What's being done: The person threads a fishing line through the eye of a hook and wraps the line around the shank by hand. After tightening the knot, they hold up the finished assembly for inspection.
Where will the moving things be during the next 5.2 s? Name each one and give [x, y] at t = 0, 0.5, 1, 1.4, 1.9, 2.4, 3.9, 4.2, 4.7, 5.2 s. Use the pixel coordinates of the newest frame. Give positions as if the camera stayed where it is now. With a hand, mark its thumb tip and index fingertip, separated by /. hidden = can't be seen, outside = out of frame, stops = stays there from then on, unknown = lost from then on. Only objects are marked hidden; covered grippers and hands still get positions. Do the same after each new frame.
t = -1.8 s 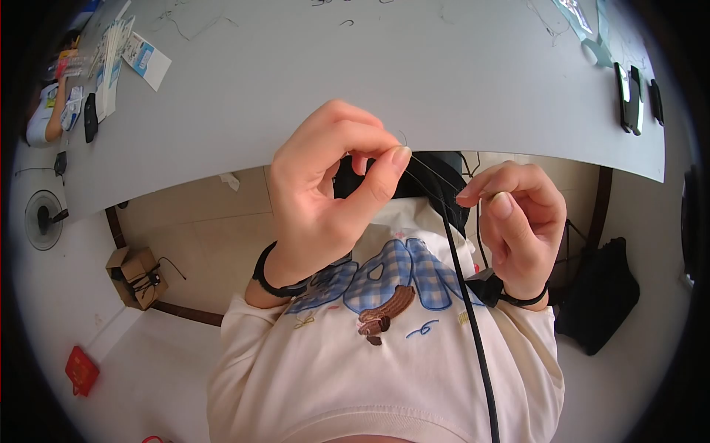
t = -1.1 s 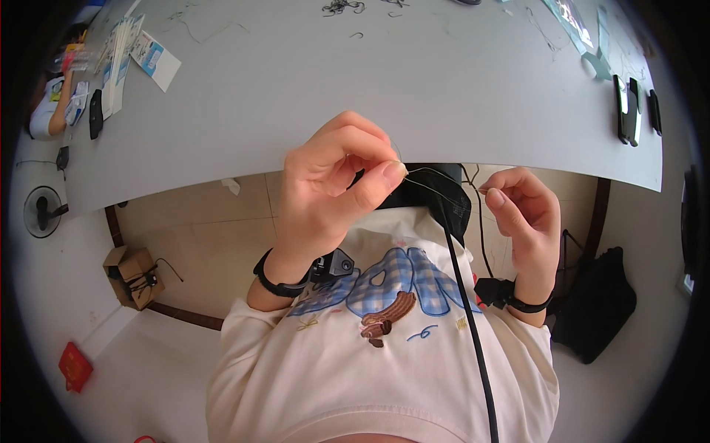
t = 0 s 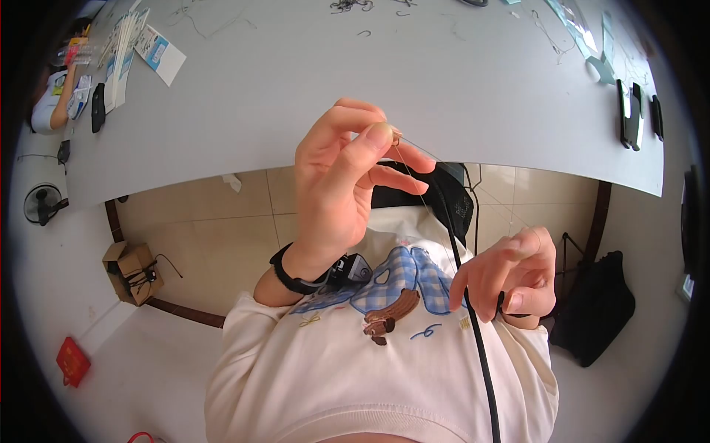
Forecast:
small metal fishing hook: [396, 141] [406, 155] [408, 160] [410, 165] [412, 171] [355, 120] hidden hidden hidden hidden
thin green fishing line: [456, 178] [436, 167] [427, 175] [427, 172] [426, 168] [421, 176] [394, 143] [397, 150] [400, 140] [392, 156]
left hand: [376, 127]/[388, 128] [393, 150]/[397, 149] [413, 176]/[413, 176] [413, 163]/[412, 162] [398, 161]/[403, 162] [337, 111]/[358, 116] [390, 156]/[391, 157] [390, 159]/[389, 163] [382, 163]/[380, 165] [370, 167]/[371, 170]
right hand: [506, 307]/[483, 257] [480, 189]/[481, 155] [429, 195]/[436, 188] [426, 187]/[433, 184] [433, 175]/[449, 146] [464, 233]/[460, 235] [416, 131]/[410, 138] [408, 153]/[417, 145] [423, 125]/[418, 116] [444, 172]/[413, 147]

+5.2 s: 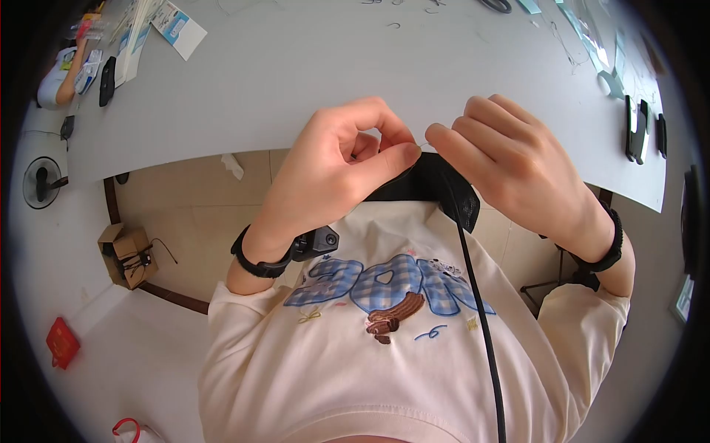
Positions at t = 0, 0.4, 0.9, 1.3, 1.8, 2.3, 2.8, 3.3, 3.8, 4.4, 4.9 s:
thin green fishing line: [424, 144] [435, 130] [464, 111] [470, 108] [491, 152] [503, 187] [529, 217] [517, 210] [511, 208] [507, 201] [516, 198]
left hand: [401, 152]/[402, 155] [399, 155]/[396, 158] [396, 151]/[394, 157] [400, 151]/[394, 156] [398, 174]/[399, 173] [414, 191]/[422, 186] [445, 213]/[455, 211] [438, 213]/[444, 211] [435, 212]/[438, 212] [429, 211]/[428, 211] [427, 216]/[427, 216]
right hand: [470, 164]/[446, 137] [487, 139]/[465, 112] [544, 95]/[527, 75] [585, 69]/[565, 43] [616, 126]/[592, 107] [632, 174]/[616, 153] [633, 198]/[621, 176] [628, 190]/[613, 166] [624, 186]/[603, 167] [621, 160]/[600, 145] [646, 156]/[632, 119]

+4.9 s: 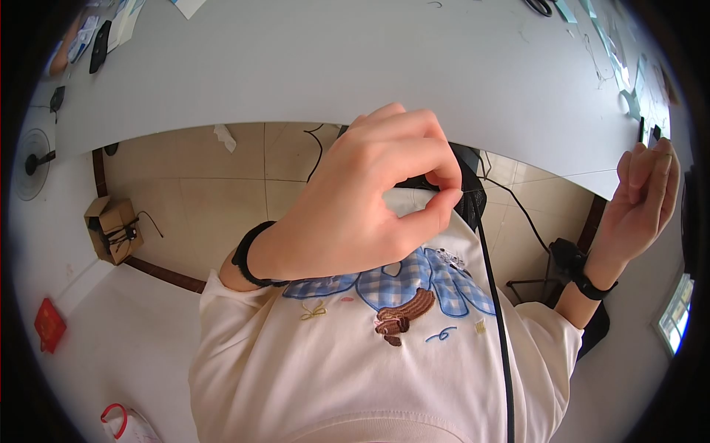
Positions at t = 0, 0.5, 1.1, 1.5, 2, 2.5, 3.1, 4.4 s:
small metal fishing hook: hidden hidden hidden hidden hidden [449, 170] hidden [459, 135]
thin green fishing line: [532, 182] [536, 175] [525, 153] [463, 160] [453, 132] [507, 145] [518, 156] [453, 151]
left hand: [436, 191]/[436, 191] [432, 194]/[431, 190] [429, 189]/[422, 190] [440, 165]/[434, 169] [442, 149]/[438, 148] [443, 154]/[442, 155] [441, 203]/[439, 206] [435, 113]/[453, 117]
right hand: [660, 162]/[650, 123] [669, 159]/[657, 118] [655, 148]/[638, 97] [495, 185]/[481, 187] [463, 172]/[452, 165] [558, 100]/[542, 84] [597, 61]/[586, 58] [462, 168]/[451, 157]

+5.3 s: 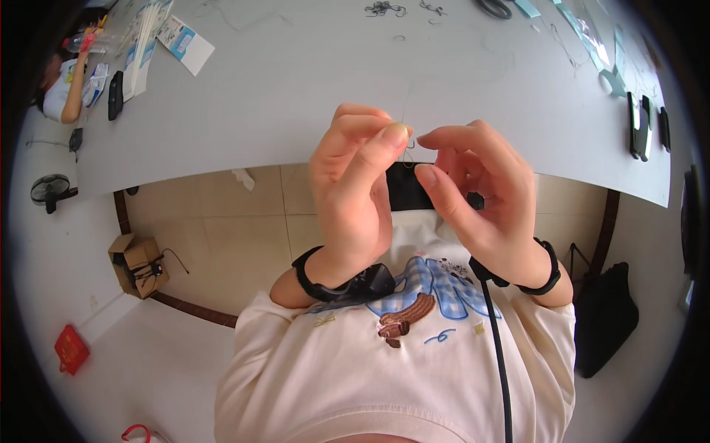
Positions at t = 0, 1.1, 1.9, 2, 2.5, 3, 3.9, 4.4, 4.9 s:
small metal fishing hook: [410, 143] [406, 137] [414, 139] [417, 144] [419, 171] [415, 177] [398, 152] [408, 154] [407, 169]
thin green fishing line: [407, 158] [401, 150] [414, 148] [415, 151] [420, 141] [418, 146] [402, 161] [414, 165] [407, 129]
left hand: [391, 137]/[395, 133] [385, 130]/[392, 133] [399, 133]/[406, 130] [400, 135]/[408, 131] [404, 157]/[410, 159] [402, 163]/[408, 165] [371, 140]/[388, 142] [380, 145]/[401, 138] [379, 158]/[405, 159]
right hand: [427, 172]/[433, 150] [422, 176]/[414, 153] [427, 161]/[413, 165] [425, 164]/[415, 160] [446, 141]/[433, 122] [446, 142]/[431, 136] [420, 169]/[415, 173] [429, 186]/[433, 174] [448, 117]/[439, 91]

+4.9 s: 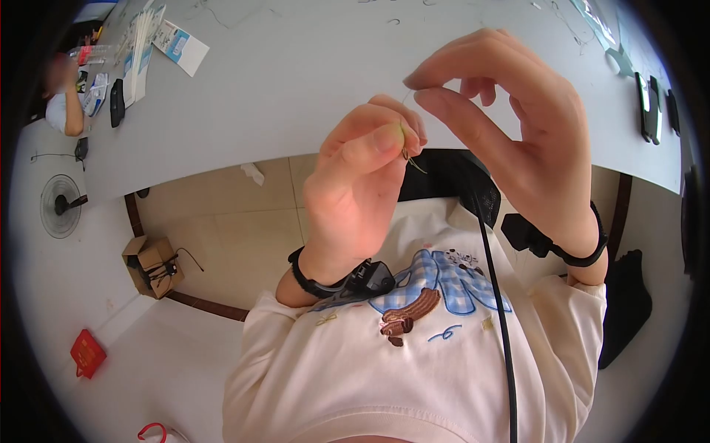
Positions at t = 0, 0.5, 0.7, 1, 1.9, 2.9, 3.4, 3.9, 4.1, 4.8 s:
small metal fishing hook: [405, 153] [404, 163] [403, 166] [399, 165] [396, 166] [399, 167] [397, 166] [435, 180] [452, 172] [450, 187]
thin green fishing line: [403, 112] [412, 105] [412, 105] [409, 97] [406, 88] [410, 85] [412, 85] [472, 108] [492, 122] [493, 143]
left hand: [375, 143]/[403, 143] [373, 146]/[401, 156] [374, 151]/[403, 161] [376, 144]/[394, 168] [374, 147]/[394, 173] [372, 146]/[396, 169] [379, 151]/[398, 169] [417, 160]/[428, 181] [435, 176]/[446, 174] [422, 201]/[427, 189]
right hand: [445, 98]/[432, 72] [454, 92]/[439, 83] [459, 91]/[444, 83] [455, 75]/[445, 65] [452, 39]/[450, 30] [450, 33]/[453, 26] [445, 32]/[446, 25] [527, 63]/[522, 40] [544, 81]/[541, 53] [551, 97]/[550, 74]

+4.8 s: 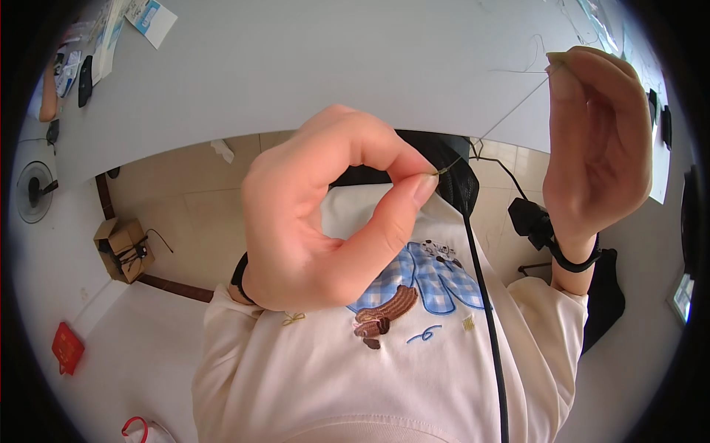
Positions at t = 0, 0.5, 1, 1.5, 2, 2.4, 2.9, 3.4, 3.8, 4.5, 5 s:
small metal fishing hook: [437, 173] [426, 173] [427, 185] [424, 177] [435, 192] [439, 164] [465, 184] [463, 188] [465, 191] hidden hidden
thin green fishing line: [496, 124] [489, 137] [457, 183] [476, 163] [491, 188] [494, 174] [480, 196] [477, 190] [477, 194] hidden hidden
left hand: [401, 188]/[409, 173] [382, 187]/[396, 178] [371, 180]/[398, 176] [365, 160]/[392, 164] [393, 163]/[396, 179] [386, 173]/[391, 166] [425, 208]/[428, 180] [405, 193]/[427, 172] [412, 191]/[436, 180] [523, 144]/[528, 135] [561, 144]/[556, 134]
right hand: [563, 82]/[567, 56] [584, 96]/[575, 71] [524, 190]/[533, 193] [563, 165]/[545, 119] [467, 201]/[463, 182] [483, 186]/[475, 169] [493, 185]/[490, 180] [497, 187]/[493, 179] [490, 202]/[491, 187] [555, 170]/[556, 145] [553, 161]/[562, 142]

